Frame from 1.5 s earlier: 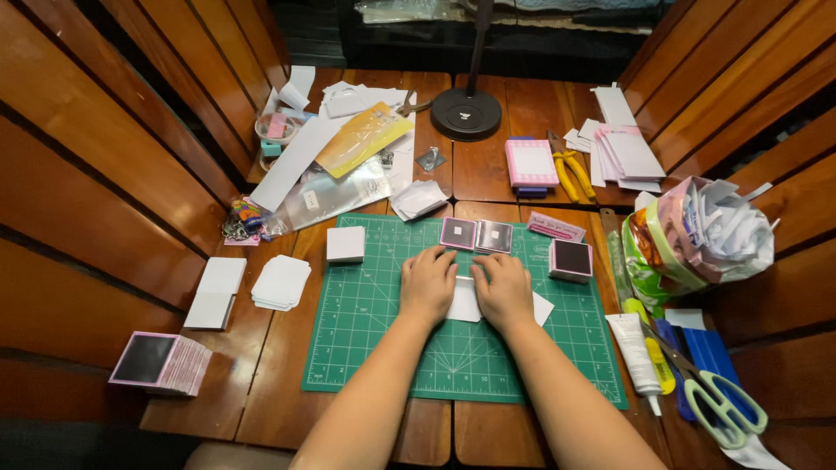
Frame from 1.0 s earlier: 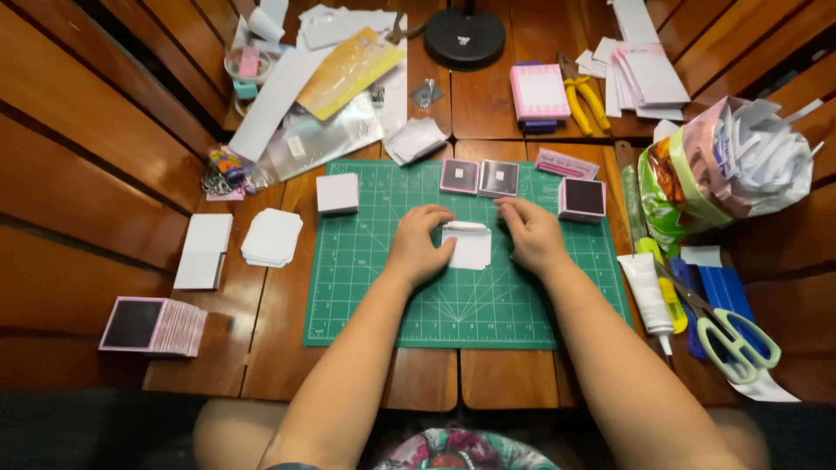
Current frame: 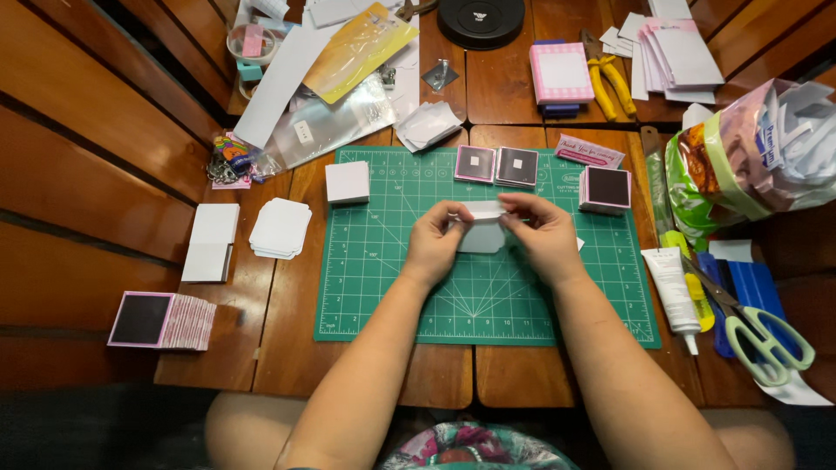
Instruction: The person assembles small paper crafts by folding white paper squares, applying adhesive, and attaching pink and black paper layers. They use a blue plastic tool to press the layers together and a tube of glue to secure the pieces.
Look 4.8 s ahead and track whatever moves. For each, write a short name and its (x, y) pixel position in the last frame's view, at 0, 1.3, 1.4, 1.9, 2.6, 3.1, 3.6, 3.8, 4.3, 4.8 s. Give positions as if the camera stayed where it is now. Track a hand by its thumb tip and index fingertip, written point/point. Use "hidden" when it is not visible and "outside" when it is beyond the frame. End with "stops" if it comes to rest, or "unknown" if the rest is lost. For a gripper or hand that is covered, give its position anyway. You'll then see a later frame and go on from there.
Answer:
white square card: (579, 243) (579, 243) (572, 244) (545, 251) (486, 215) (475, 218) stops
left hand: (469, 223)/(469, 218) (484, 219)/(457, 200) (484, 219)/(473, 212) (467, 206)/(461, 203) (464, 211)/(472, 200) stops
right hand: (498, 218)/(505, 192) (508, 225)/(503, 221) (509, 224)/(509, 217) (554, 277)/(557, 243) (496, 231)/(494, 205) (489, 239)/(482, 207) stops

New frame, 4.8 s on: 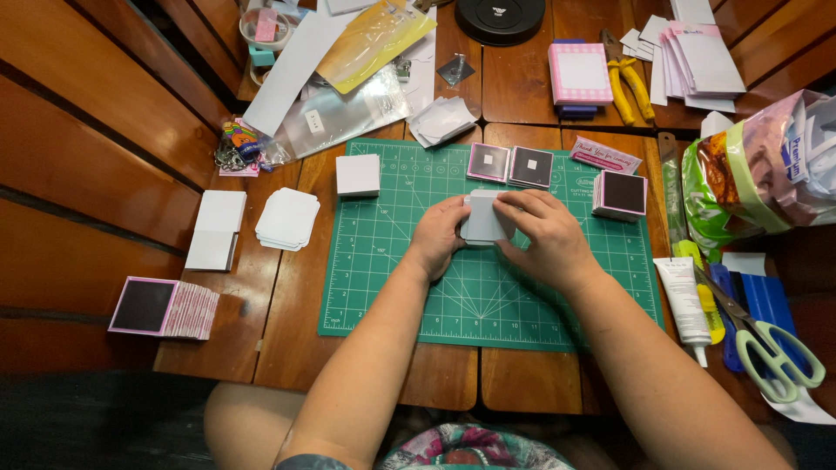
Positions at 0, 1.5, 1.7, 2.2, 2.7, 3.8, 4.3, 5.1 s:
left hand: (470, 208)/(483, 197) (485, 213)/(488, 199) (485, 214)/(487, 197) (484, 214)/(486, 196) (476, 212)/(479, 194) (484, 214)/(485, 197) (486, 215)/(488, 197) (496, 212)/(496, 200)
right hand: (501, 240)/(494, 205) (499, 238)/(492, 205) (499, 239)/(492, 206) (498, 238)/(490, 206) (525, 213)/(531, 192) (509, 214)/(516, 200) (512, 217)/(518, 204) (521, 214)/(527, 205)

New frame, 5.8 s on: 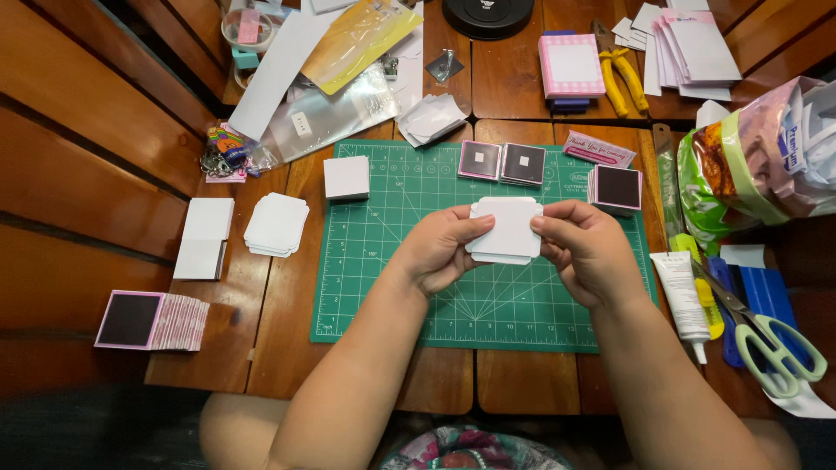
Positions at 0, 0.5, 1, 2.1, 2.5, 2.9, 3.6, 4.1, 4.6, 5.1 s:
white paper cutout with pink printed face: (504, 231) (504, 236) (508, 233) (516, 235) (516, 233) (516, 231) (516, 241) (533, 241) (526, 245) (512, 225)
white square card: (504, 228) (504, 236) (508, 236) (516, 238) (516, 236) (516, 236) (516, 247) (533, 245) (526, 249) (512, 228)
left hand: (496, 218)/(500, 216) (494, 221)/(501, 215) (496, 226)/(503, 208) (504, 227)/(512, 207) (507, 228)/(513, 205) (507, 228)/(512, 208) (516, 232)/(515, 218) (528, 226)/(529, 218) (519, 235)/(512, 226) (491, 221)/(484, 218)
right hand: (533, 220)/(539, 213) (531, 233)/(543, 219) (539, 234)/(550, 221) (550, 233)/(548, 228) (547, 229)/(547, 228) (533, 227)/(536, 213) (522, 229)/(527, 223) (549, 228)/(553, 226) (541, 234)/(551, 236) (519, 232)/(522, 228)

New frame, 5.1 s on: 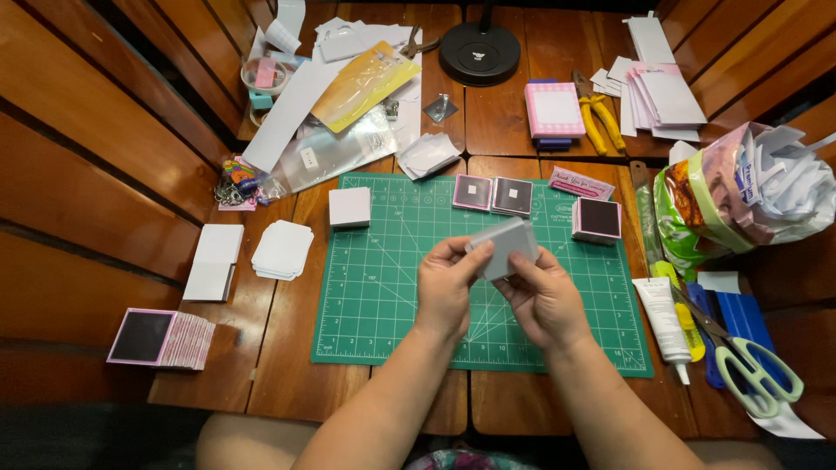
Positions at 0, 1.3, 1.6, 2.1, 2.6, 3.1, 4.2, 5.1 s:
white paper cutout with pink printed face: (503, 248) (518, 270) (508, 270) (513, 251) (523, 237) (516, 247) (510, 256) (518, 251)
white square card: (503, 251) (518, 268) (508, 270) (513, 249) (523, 235) (516, 247) (510, 256) (519, 251)
left hand: (485, 244)/(478, 241) (495, 257)/(494, 256) (494, 237)/(497, 238) (488, 234)/(493, 234) (495, 236)/(499, 236) (493, 225)/(494, 228) (491, 231)/(491, 234) (503, 247)/(502, 240)
right hand: (510, 254)/(513, 250) (513, 263)/(524, 249) (505, 265)/(518, 254) (505, 243)/(519, 231) (515, 227)/(529, 219) (506, 241)/(517, 225) (495, 250)/(511, 238) (504, 242)/(519, 233)

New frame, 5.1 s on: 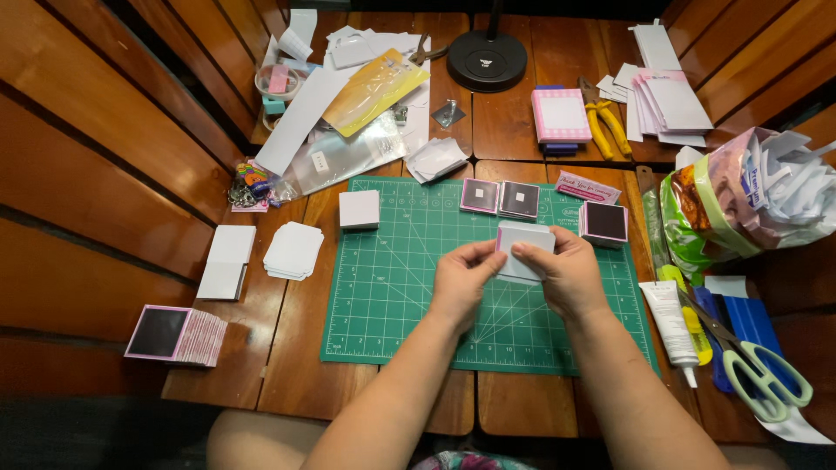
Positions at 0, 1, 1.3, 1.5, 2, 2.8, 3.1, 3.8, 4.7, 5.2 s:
white paper cutout with pink printed face: (522, 253) (528, 258) (518, 256) (517, 257) (517, 259) (521, 255) (519, 255) (520, 254) (498, 245) (470, 245)
white square card: (524, 253) (529, 258) (520, 257) (518, 258) (518, 261) (522, 255) (520, 255) (520, 254) (485, 247) (470, 244)
left hand: (508, 249)/(507, 242) (501, 262)/(505, 247) (496, 245)/(495, 240) (491, 244)/(491, 241) (497, 246)/(492, 248) (506, 275)/(498, 253) (499, 264)/(494, 254) (496, 254)/(494, 240) (481, 265)/(495, 252) (453, 241)/(452, 235)
right hand: (509, 243)/(523, 235) (518, 249)/(533, 239) (505, 254)/(516, 243) (503, 254)/(512, 244) (499, 255)/(510, 245) (509, 248)/(521, 241) (505, 248)/(517, 240) (506, 245)/(520, 240) (572, 275)/(583, 254) (718, 352)/(738, 332)

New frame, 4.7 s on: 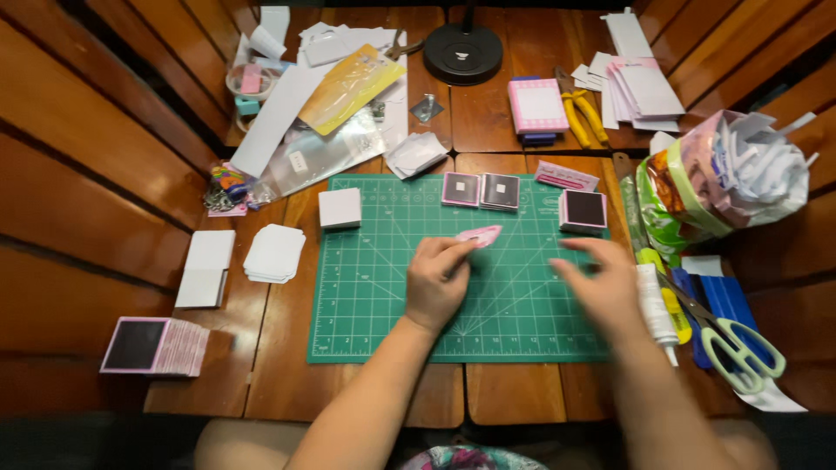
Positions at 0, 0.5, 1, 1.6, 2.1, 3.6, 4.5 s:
white paper cutout with pink printed face: (479, 236) (453, 238) (455, 246) (454, 246) (453, 244) (496, 269) (493, 269)
white square card: (468, 240) (453, 237) (455, 244) (453, 245) (452, 242) hidden hidden
scissors with pale green handles: (720, 332) (728, 338) (721, 327) (643, 280) stops
blue plastic squeegee: (726, 303) (726, 303) (726, 303) (726, 303) (741, 304) hidden (521, 307)
left hand: (464, 257)/(477, 244) (436, 235)/(434, 229) (438, 241)/(435, 237) (437, 238)/(436, 237) (435, 240)/(433, 235) (507, 302)/(496, 290) (487, 256)/(481, 250)
right hand: (554, 263)/(564, 242) (697, 330)/(715, 310) (699, 302)/(703, 282) (686, 280)/(705, 275) (703, 335)/(747, 318) (664, 275)/(638, 264) (505, 304)/(494, 295)

